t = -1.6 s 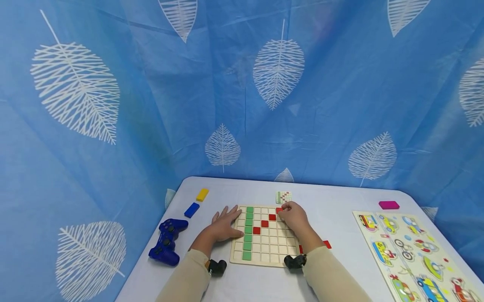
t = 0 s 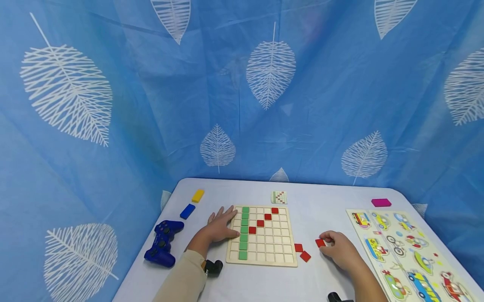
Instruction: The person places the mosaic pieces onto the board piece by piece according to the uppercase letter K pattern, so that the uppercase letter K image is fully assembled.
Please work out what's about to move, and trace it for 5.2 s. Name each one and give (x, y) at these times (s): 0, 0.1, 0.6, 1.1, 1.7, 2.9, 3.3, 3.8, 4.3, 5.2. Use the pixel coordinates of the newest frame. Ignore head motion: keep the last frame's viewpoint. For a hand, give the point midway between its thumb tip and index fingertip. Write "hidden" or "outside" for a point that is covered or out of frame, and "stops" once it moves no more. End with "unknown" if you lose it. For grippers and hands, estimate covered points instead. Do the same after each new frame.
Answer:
red square mosaic tile: (320, 242) (320, 243) (319, 240) (310, 234) (284, 231) (260, 238) stops
right hand: (321, 244) (321, 244) (321, 244) (312, 238) (286, 235) (263, 241) (262, 240) (263, 241) (273, 237) (298, 250)

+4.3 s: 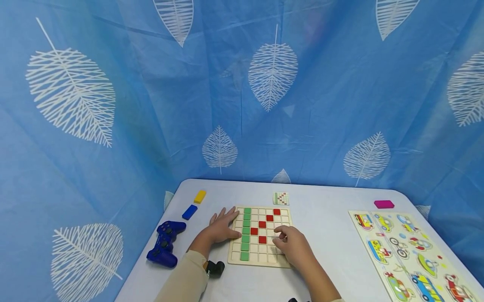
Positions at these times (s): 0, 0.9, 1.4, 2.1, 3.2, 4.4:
red square mosaic tile: (301, 249) (301, 249) (300, 247) (299, 240) (271, 247) (271, 248)
right hand: (275, 238) (300, 251) (303, 252) (299, 244) (273, 252) (274, 252)

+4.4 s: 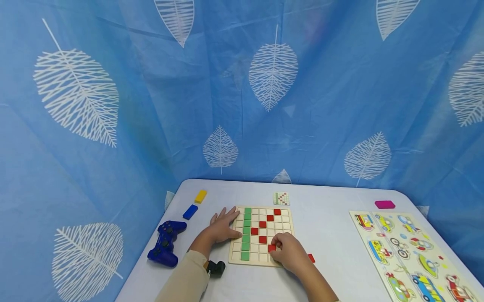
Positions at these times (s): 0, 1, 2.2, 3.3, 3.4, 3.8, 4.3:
red square mosaic tile: (311, 258) (311, 258) (307, 256) (281, 257) (281, 257) (281, 258) hidden
right hand: (274, 252) (309, 255) (308, 260) (283, 262) stops

